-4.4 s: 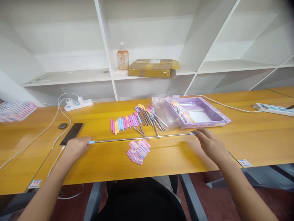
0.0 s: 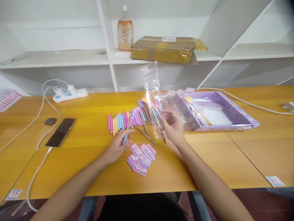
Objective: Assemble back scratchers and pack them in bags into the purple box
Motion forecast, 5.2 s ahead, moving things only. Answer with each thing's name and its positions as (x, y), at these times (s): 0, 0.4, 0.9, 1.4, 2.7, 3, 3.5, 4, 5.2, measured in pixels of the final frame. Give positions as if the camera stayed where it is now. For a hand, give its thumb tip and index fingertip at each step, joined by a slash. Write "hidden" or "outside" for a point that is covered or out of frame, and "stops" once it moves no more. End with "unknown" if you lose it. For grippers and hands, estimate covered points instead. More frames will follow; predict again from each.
blue telescopic back scratcher: (129, 128) (132, 131) (159, 119) (144, 137) (122, 131) (115, 135) (115, 127) (119, 129) (131, 169)
clear plastic bag: (153, 101) (123, 125) (114, 124) (100, 120) (103, 123) (109, 132) (114, 126) (115, 127) (132, 170)
left hand: (132, 140)/(134, 133) (136, 146)/(136, 149) (133, 143)/(133, 146) (118, 128)/(119, 129) (122, 130)/(121, 131) (136, 143)/(135, 142) (127, 134)/(128, 134) (136, 147)/(135, 143) (126, 133)/(124, 134)
right hand: (159, 116)/(160, 113) (137, 136)/(134, 131) (160, 117)/(156, 118) (144, 137)/(142, 144) (143, 143)/(144, 139) (135, 149)/(138, 141) (142, 143)/(135, 138) (137, 143)/(140, 143) (152, 194)/(147, 184)

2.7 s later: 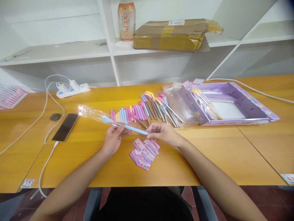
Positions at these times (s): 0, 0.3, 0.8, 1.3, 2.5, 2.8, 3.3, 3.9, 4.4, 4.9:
blue telescopic back scratcher: (124, 126) (118, 130) (117, 122) (121, 124) (134, 163) (131, 171) (134, 173) (133, 174) (134, 179) (135, 181)
clear plastic bag: (105, 118) (111, 127) (116, 121) (117, 122) (135, 165) (134, 172) (135, 174) (134, 176) (134, 179) (135, 181)
left hand: (124, 125)/(124, 126) (138, 138)/(138, 137) (129, 129)/(131, 129) (139, 142)/(138, 138) (128, 128)/(127, 129) (131, 130)/(129, 136) (136, 142)/(136, 136) (128, 130)/(133, 132) (139, 143)/(142, 140) (140, 144)/(143, 142)
right hand: (146, 138)/(147, 134) (138, 144)/(141, 136) (145, 138)/(137, 133) (139, 138)/(143, 137) (156, 189)/(150, 178) (145, 155)/(147, 147) (141, 149)/(141, 139) (143, 134)/(149, 135) (142, 135)/(142, 133) (144, 133)/(144, 131)

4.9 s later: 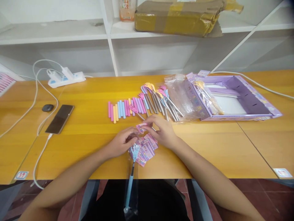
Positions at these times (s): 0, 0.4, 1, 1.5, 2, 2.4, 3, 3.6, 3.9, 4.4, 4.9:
blue telescopic back scratcher: (131, 174) (131, 176) (132, 175) (133, 174) (133, 174) (134, 173) (134, 173) (135, 168) (139, 143) (181, 89) (206, 98)
clear plastic bag: (132, 174) (132, 176) (133, 175) (133, 174) (134, 174) (135, 174) (135, 175) (136, 168) (138, 142) (181, 89) (206, 98)
pink label card: (141, 128) (138, 132) (139, 131) (138, 133) (139, 135) (138, 135) (139, 133) (139, 128) (115, 112) (183, 45) (199, 73)
left hand: (138, 138)/(141, 136) (140, 139)/(141, 137) (138, 141)/(135, 127) (137, 140)/(141, 128) (137, 140)/(141, 133) (137, 139)/(137, 123) (138, 140)/(138, 134) (140, 143)/(140, 138) (124, 121)/(121, 120) (121, 120)/(124, 119) (123, 121)/(126, 121)
right hand: (142, 127)/(142, 125) (141, 133)/(135, 128) (143, 123)/(141, 124) (140, 126)/(144, 131) (140, 126)/(146, 130) (145, 125)/(143, 134) (136, 135)/(140, 136) (140, 126)/(144, 129) (138, 146)/(139, 141) (181, 92)/(185, 75) (207, 99)/(209, 94)

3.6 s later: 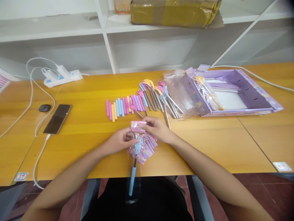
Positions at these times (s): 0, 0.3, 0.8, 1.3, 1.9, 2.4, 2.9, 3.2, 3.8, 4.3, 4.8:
blue telescopic back scratcher: (135, 167) (138, 141) (180, 85) (206, 94) (210, 93) stops
clear plastic bag: (135, 167) (137, 141) (180, 85) (206, 93) (210, 93) stops
pink label card: (138, 126) (112, 110) (181, 39) (199, 68) (202, 68) stops
pink handle grip: (108, 108) (108, 108) (108, 108) (108, 108) (108, 108) (106, 108) (105, 110) (105, 108) (123, 118) (125, 119) (127, 119)
telescopic metal rod with pink claw: hidden hidden (170, 98) (170, 98) (170, 95) (170, 97) (169, 97) (170, 96) (171, 98) (172, 97) (150, 116)
left hand: (139, 142)/(139, 136) (122, 119)/(120, 119) (119, 119)/(122, 117) (122, 120)/(125, 120) (112, 116)/(114, 115) (109, 112)/(109, 107) (106, 116)/(99, 105) (104, 113)/(105, 107) (122, 121)/(124, 118) (123, 122)/(126, 118) (124, 122)/(128, 119)
right hand: (138, 124)/(143, 127) (137, 144)/(139, 139) (180, 88)/(184, 70) (207, 95)/(209, 89) (175, 104)/(174, 105) (181, 103)/(179, 104) (173, 104)/(173, 104) (176, 101)/(176, 102) (187, 99)/(187, 101) (181, 100)/(181, 99) (159, 116)/(159, 116)

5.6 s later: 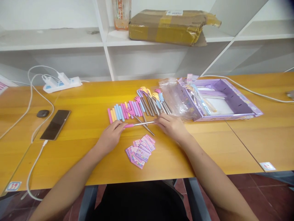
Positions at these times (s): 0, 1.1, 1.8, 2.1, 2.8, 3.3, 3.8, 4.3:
pink handle grip: (126, 126) (126, 127) (127, 129) (126, 129) (126, 137) (128, 148) (102, 145) (60, 146)
telescopic metal rod with pink claw: (147, 123) (146, 123) (142, 127) (141, 128) (142, 135) (141, 145) (136, 140) (146, 137)
left hand: (123, 129)/(130, 124) (124, 129)/(131, 126) (126, 131)/(131, 128) (126, 131)/(131, 128) (128, 139)/(126, 137) (134, 149)/(129, 147) (121, 142)/(122, 143) (84, 140)/(84, 142)
right hand: (156, 121)/(157, 123) (157, 120)/(156, 123) (149, 125)/(146, 127) (147, 126)/(144, 128) (148, 135)/(150, 134) (150, 148)/(150, 150) (151, 143)/(151, 143) (209, 133)/(209, 133)

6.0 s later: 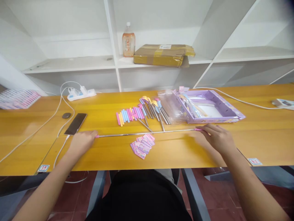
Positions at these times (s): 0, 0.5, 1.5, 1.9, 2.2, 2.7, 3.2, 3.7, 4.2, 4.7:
pink handle grip: (92, 137) (93, 141) (130, 141) (112, 137) (93, 136) (95, 136) (130, 127) (122, 120) (123, 122) (127, 127)
telescopic metal rod with pink claw: (149, 133) (149, 135) (140, 140) (140, 134) (147, 133) (148, 132) (139, 125) (131, 113) (131, 115) (132, 116)
clear plastic bag: hidden hidden hidden hidden hidden hidden (169, 101) (169, 101) (165, 99) (140, 89)
left hand: (94, 135)/(94, 138) (95, 139)/(95, 142) (127, 141)/(128, 143) (112, 135)/(112, 138) (94, 134)/(93, 138) (95, 136)/(96, 138) (130, 126)/(130, 129) (122, 120)/(124, 121) (125, 121)/(126, 120) (133, 127)/(135, 125)
right hand: (197, 128)/(195, 128) (198, 131)/(197, 131) (145, 139)/(147, 142) (168, 132)/(164, 133) (193, 131)/(194, 132) (196, 129)/(194, 130) (146, 123)/(146, 125) (169, 105)/(167, 104) (174, 110)/(173, 108) (154, 113)/(150, 111)

